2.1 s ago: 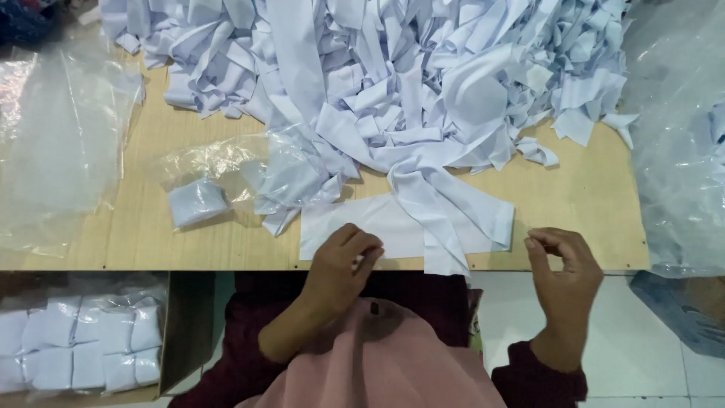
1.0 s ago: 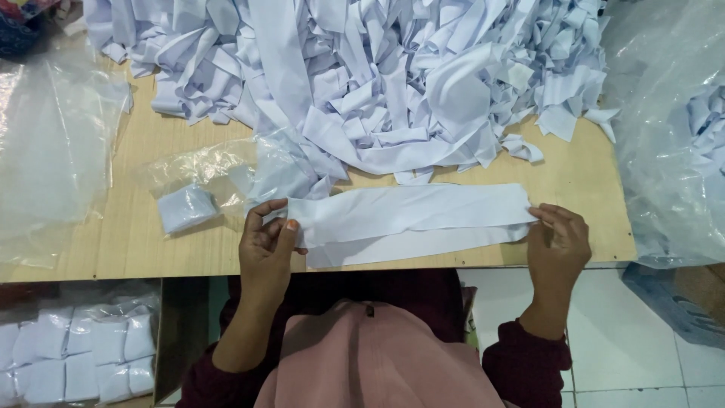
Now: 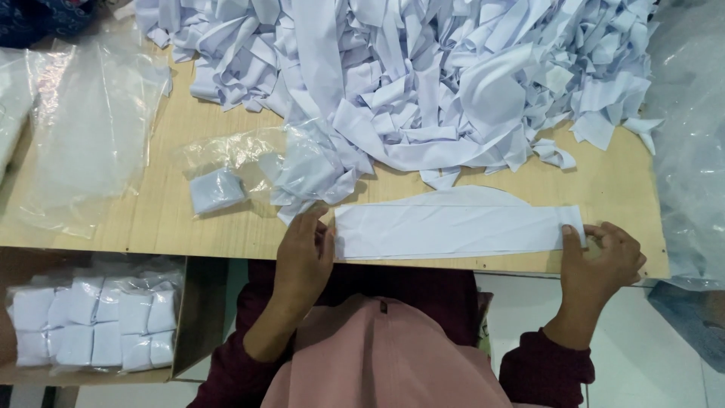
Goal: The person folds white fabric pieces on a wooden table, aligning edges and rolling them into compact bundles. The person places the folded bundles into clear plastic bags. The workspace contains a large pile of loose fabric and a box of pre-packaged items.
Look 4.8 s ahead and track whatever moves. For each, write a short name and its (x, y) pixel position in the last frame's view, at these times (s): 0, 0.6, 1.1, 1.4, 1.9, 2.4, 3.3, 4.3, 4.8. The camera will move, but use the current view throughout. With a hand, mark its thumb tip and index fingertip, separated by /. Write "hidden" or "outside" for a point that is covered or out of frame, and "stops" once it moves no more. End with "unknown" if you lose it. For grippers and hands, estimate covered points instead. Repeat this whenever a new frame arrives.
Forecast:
white fabric strip: (455, 230) (454, 229) (430, 227) (427, 227) (432, 231) (432, 242) stops
long white fabric strip: (428, 155) (428, 155) (428, 155) (428, 155) (428, 155) (448, 154) (393, 223) (453, 215) (462, 215)
left hand: (330, 232)/(327, 207) (332, 218)/(334, 218) (315, 221)/(308, 194) (313, 225)/(306, 195) (342, 233)/(344, 226) (402, 142)/(402, 141) (337, 229)/(335, 205) (327, 202)/(316, 190) (322, 217)/(318, 192)
right hand: (566, 231)/(580, 234) (570, 229)/(573, 234) (556, 230)/(566, 222) (535, 231)/(535, 224) (522, 229)/(528, 224) (549, 232)/(555, 225) (515, 245)/(511, 238) (614, 219)/(643, 200) (640, 221)/(682, 203)

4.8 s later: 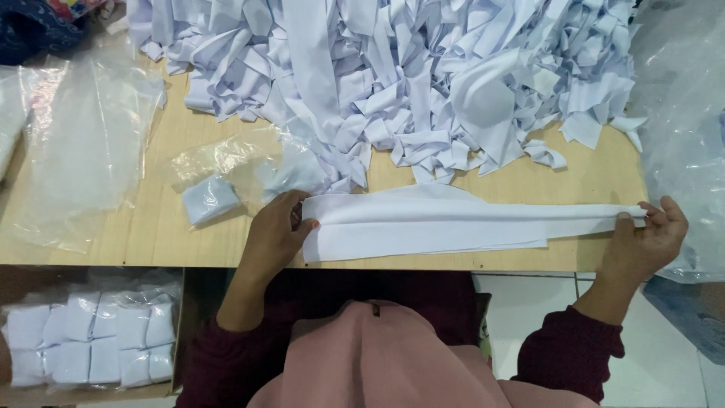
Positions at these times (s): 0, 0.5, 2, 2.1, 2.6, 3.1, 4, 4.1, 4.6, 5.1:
long white fabric strip: (453, 218) (457, 214) (440, 212) (448, 213) (457, 214) (435, 216) (422, 214) stops
clear plastic bag with folded fabric bundle: (223, 181) (226, 171) (226, 166) (226, 166) (226, 166) (226, 166) (220, 164) (220, 159) (214, 152) (214, 152)
bunch of white fabric scraps: (304, 172) (299, 158) (297, 168) (297, 168) (297, 168) (297, 168) (296, 145) (292, 124) (286, 145) (286, 145)
left hand: (315, 224)/(310, 199) (318, 204)/(305, 168) (426, 228)/(430, 218) (437, 225)/(440, 216) (447, 226)/(450, 214) (302, 222)/(307, 214) (318, 176)/(322, 166) (319, 158)/(321, 143) (317, 203)/(321, 186) (320, 204)/(322, 194)
right hand: (625, 218)/(664, 199) (632, 219)/(671, 202) (576, 217)/(574, 212) (562, 223)/(566, 219) (544, 221)/(550, 222) (531, 224)/(531, 222) (510, 212)/(508, 213) (511, 207)/(509, 208) (475, 198)/(472, 185) (476, 200)/(474, 191)

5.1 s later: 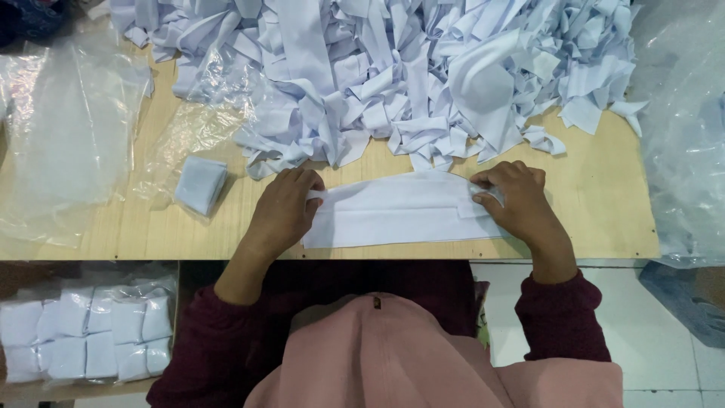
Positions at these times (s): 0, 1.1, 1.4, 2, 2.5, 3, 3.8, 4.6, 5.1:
wide white fabric piece with curved edge: (419, 181) (417, 210) (423, 177) (426, 178) (422, 179) (422, 182) (420, 223) stops
left hand: (318, 201)/(320, 191) (313, 204)/(315, 198) (315, 192)/(313, 176) (321, 193)/(316, 174) (316, 201)/(320, 188) (315, 206)/(322, 199) (297, 227)/(314, 225) (297, 226)/(311, 228) (304, 231)/(313, 238)
right hand: (477, 195)/(474, 185) (491, 197)/(488, 191) (491, 189)/(491, 185) (476, 185)/(474, 185) (503, 201)/(502, 191) (504, 205)/(504, 194) (517, 215)/(512, 216) (539, 218)/(528, 205) (546, 212)/(530, 207)

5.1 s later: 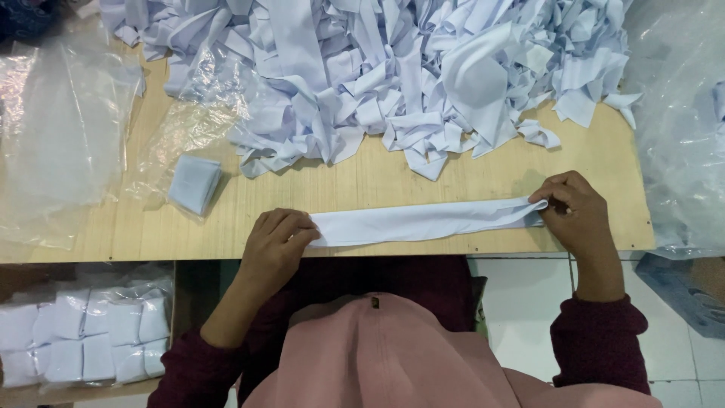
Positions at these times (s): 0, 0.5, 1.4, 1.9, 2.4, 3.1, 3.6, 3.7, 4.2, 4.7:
wide white fabric piece with curved edge: (421, 221) (419, 198) (417, 184) (420, 206) (419, 200) (421, 218) stops
left hand: (305, 226)/(314, 234) (304, 195)/(311, 188) (308, 195)/(314, 189) (305, 204)/(312, 204) (315, 202)/(316, 187) (312, 223)/(318, 230) (303, 224)/(312, 234) (303, 225)/(311, 233) (437, 250)/(454, 230) (471, 270)/(474, 219)
right hand: (547, 205)/(531, 200) (525, 180)/(529, 172) (461, 179)/(461, 175) (473, 196)/(465, 193) (461, 187)/(461, 177) (478, 210)/(473, 210) (481, 221)/(472, 221) (483, 222)/(476, 222) (491, 220)/(479, 218) (557, 198)/(551, 180)

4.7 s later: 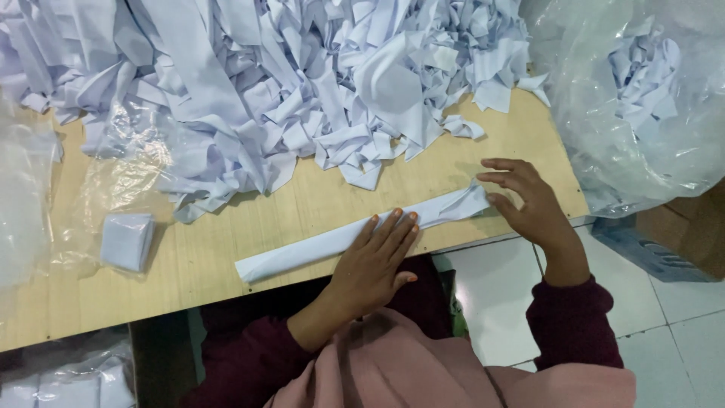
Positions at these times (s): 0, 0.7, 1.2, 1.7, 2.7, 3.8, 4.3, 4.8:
wide white fabric piece with curved edge: (368, 232) (363, 232) (361, 231) (372, 224) (342, 227) (314, 229) (316, 222) (326, 208)
left hand: (422, 278)/(417, 227) (419, 275)/(416, 224) (411, 270)/(409, 224) (410, 271)/(397, 219) (384, 256)/(376, 243) (304, 285)/(311, 281) (320, 240)/(316, 237) (319, 213)/(313, 214)
right hand: (488, 192)/(478, 178) (480, 198)/(478, 204) (469, 200)/(478, 195) (483, 190)/(490, 183) (268, 243)/(266, 234) (284, 279)/(295, 277) (285, 295)/(282, 290) (338, 193)/(324, 182)

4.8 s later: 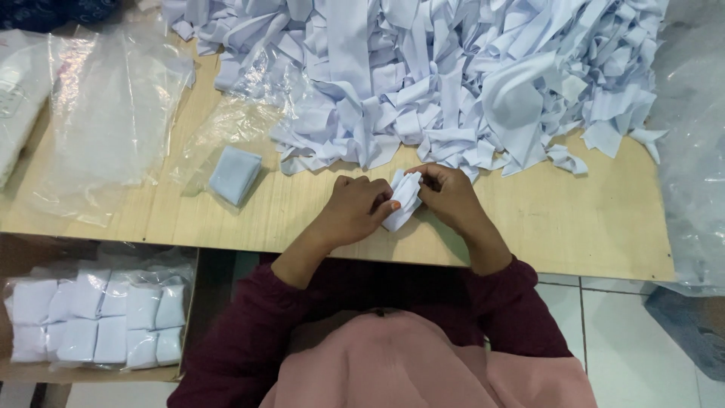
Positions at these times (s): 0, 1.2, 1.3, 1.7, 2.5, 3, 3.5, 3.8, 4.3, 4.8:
wide white fabric piece with curved edge: (403, 201) (352, 232) (344, 238) (341, 233) (418, 218) (430, 215) (427, 217) (416, 217) (417, 215) (421, 222)
left hand: (398, 203)/(388, 203) (307, 256)/(322, 250) (305, 252)/(320, 238) (307, 250)/(306, 226) (299, 216)/(304, 199) (322, 212)/(321, 192) (318, 216)/(320, 206) (341, 214)/(331, 200) (341, 211)/(340, 204) (325, 225)/(333, 232)
right hand: (420, 190)/(408, 176) (352, 262)/(339, 217) (340, 264)/(325, 225) (343, 231)/(327, 221) (526, 179)/(549, 164) (542, 210)/(546, 188) (540, 216)/(536, 205) (484, 206)/(487, 191) (460, 200)/(462, 195) (490, 221)/(487, 220)

